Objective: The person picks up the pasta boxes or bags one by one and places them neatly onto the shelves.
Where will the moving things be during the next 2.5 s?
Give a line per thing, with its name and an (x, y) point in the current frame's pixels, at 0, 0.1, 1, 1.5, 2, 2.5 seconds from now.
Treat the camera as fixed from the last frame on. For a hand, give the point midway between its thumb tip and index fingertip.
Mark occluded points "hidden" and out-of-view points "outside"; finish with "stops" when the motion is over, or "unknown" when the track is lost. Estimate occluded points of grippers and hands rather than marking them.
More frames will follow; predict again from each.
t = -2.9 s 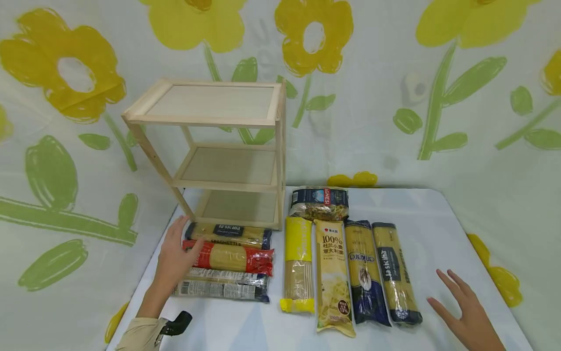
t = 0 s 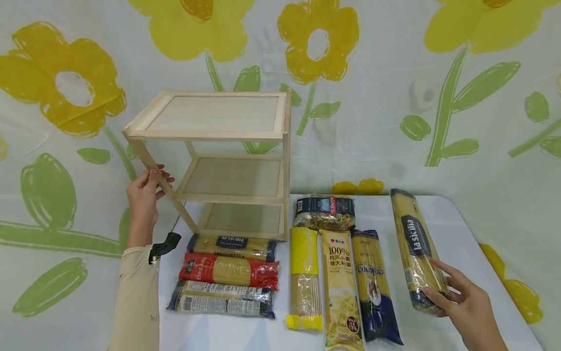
La Sicilia spaghetti bag: (418, 251) (416, 246) (390, 178) (369, 142) (348, 116) (311, 96)
right hand: (426, 274) (425, 268) (404, 207) (383, 167) (359, 136) (319, 111)

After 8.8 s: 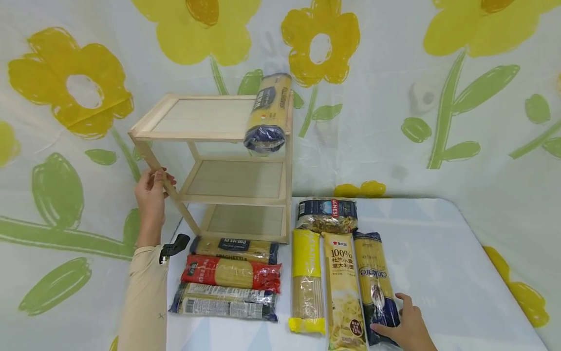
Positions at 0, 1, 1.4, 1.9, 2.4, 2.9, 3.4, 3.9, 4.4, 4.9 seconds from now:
blue and yellow Ankara spaghetti bag: (376, 286) (381, 285) (391, 279) (405, 259) (402, 233) (383, 195) (358, 145) (323, 112) (279, 89) (245, 83)
right hand: (384, 311) (388, 299) (399, 293) (415, 275) (417, 249) (402, 215) (384, 165) (342, 130) (289, 102) (241, 85)

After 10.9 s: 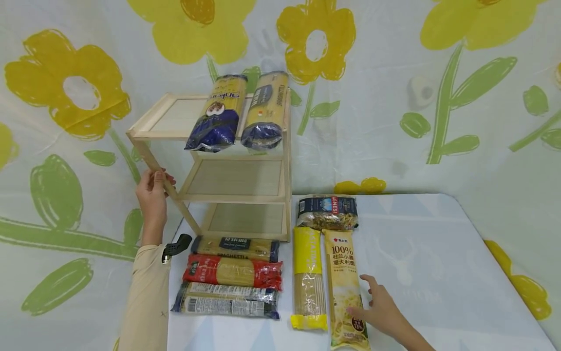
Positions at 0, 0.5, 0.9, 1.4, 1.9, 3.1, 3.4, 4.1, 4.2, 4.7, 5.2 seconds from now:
cream pasta bag with Chinese lettering: (345, 289) (343, 289) (343, 290) (344, 291) (345, 287) (357, 220) (348, 191) (303, 146) (296, 138) (252, 109) (211, 99)
right hand: (352, 293) (347, 306) (348, 308) (353, 301) (353, 289) (373, 220) (371, 195) (323, 148) (313, 138) (261, 105) (211, 90)

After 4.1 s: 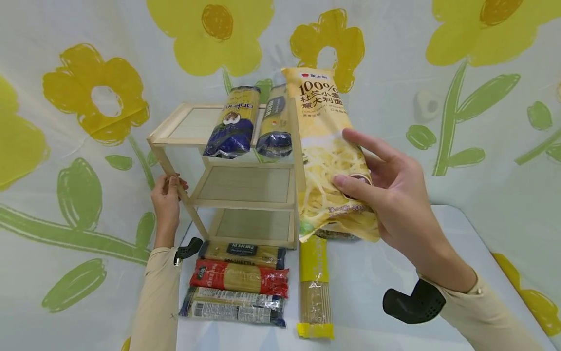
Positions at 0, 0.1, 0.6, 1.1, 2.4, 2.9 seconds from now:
cream pasta bag with Chinese lettering: (327, 152) (320, 145) (276, 119) (236, 109) (194, 118) (194, 120)
right hand: (338, 155) (329, 146) (281, 115) (235, 101) (190, 124) (188, 127)

